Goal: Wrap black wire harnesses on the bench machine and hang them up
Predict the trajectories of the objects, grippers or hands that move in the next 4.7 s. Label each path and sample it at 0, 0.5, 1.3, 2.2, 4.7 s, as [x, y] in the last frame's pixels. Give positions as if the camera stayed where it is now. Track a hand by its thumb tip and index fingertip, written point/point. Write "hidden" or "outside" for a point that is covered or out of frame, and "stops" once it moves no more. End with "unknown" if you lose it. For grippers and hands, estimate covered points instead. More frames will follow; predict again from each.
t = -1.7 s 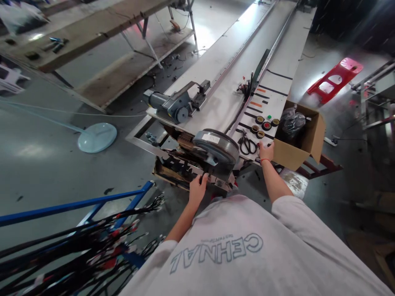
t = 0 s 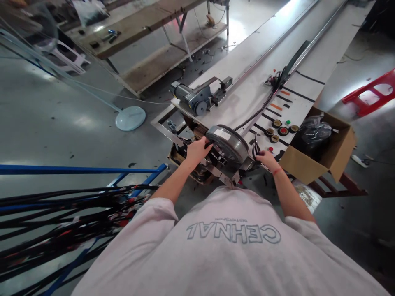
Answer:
black scissors: [256, 151] [223, 170] [256, 154] stops
left hand: [211, 146]/[205, 143] [208, 144]/[199, 140] [224, 150]/[223, 157] [212, 177]/[212, 187] [211, 170]/[210, 175]
right hand: [253, 160]/[254, 158] [219, 161]/[221, 176] [279, 127]/[281, 125] [277, 129]/[285, 127] [272, 149]/[278, 154]

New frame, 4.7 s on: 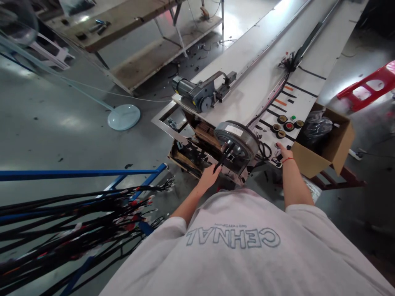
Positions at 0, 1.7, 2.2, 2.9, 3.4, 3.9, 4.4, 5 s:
left hand: [220, 167]/[218, 173] [264, 244]/[265, 235] [202, 200]/[191, 205] [222, 167]/[220, 172] [221, 173]/[220, 174] [223, 173]/[224, 171] [217, 186]/[218, 185] [218, 182]/[219, 177]

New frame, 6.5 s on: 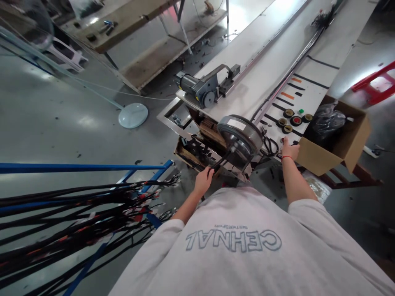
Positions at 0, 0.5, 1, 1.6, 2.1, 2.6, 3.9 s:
black scissors: [269, 145] [269, 145] [269, 145] [269, 145] [269, 145] [266, 133] [276, 140]
black wire harness: [268, 99] [277, 88] [277, 87] [283, 81] [291, 69] [291, 68] [274, 81]
left hand: [212, 170]/[213, 172] [224, 157]/[224, 159] [217, 169]/[216, 171] [224, 157]/[225, 162] [226, 153]/[230, 162] [236, 148]/[231, 154] [215, 144]/[210, 152]

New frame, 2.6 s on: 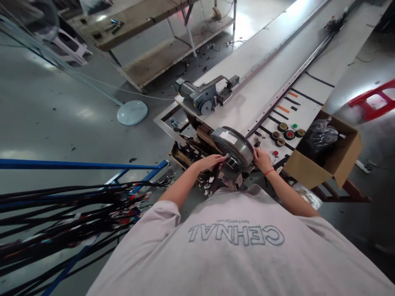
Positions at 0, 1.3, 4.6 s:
black scissors: [257, 146] [265, 155] hidden
black wire harness: [284, 87] [268, 97] hidden
left hand: [228, 158]/[223, 164] [208, 152]/[202, 160] unknown
right hand: [252, 150]/[253, 149] [263, 158]/[266, 163] [173, 254]/[180, 240]

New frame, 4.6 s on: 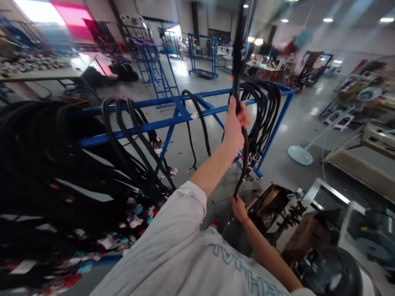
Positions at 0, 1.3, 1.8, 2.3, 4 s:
black wire harness: [241, 123] [206, 155] [239, 231] [268, 203] [274, 221]
left hand: [231, 98]/[243, 109] [208, 141]/[211, 146] [242, 196]/[239, 203] [287, 182]/[293, 184] [293, 238]/[283, 237]
right hand: [228, 194]/[229, 198] [238, 230]/[240, 239] [299, 214]/[294, 213] [274, 245]/[266, 251] unknown

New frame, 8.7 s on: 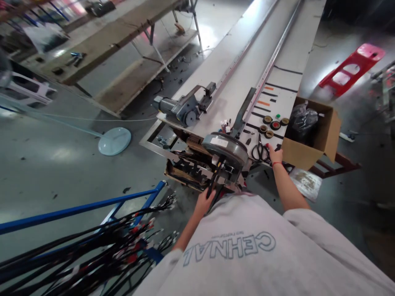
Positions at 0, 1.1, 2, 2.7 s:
black wire harness: [212, 183] [212, 182] [213, 184] [204, 193]
left hand: [215, 190]/[215, 192] [211, 181]/[214, 185] [212, 172]/[214, 183] [203, 202]/[203, 208]

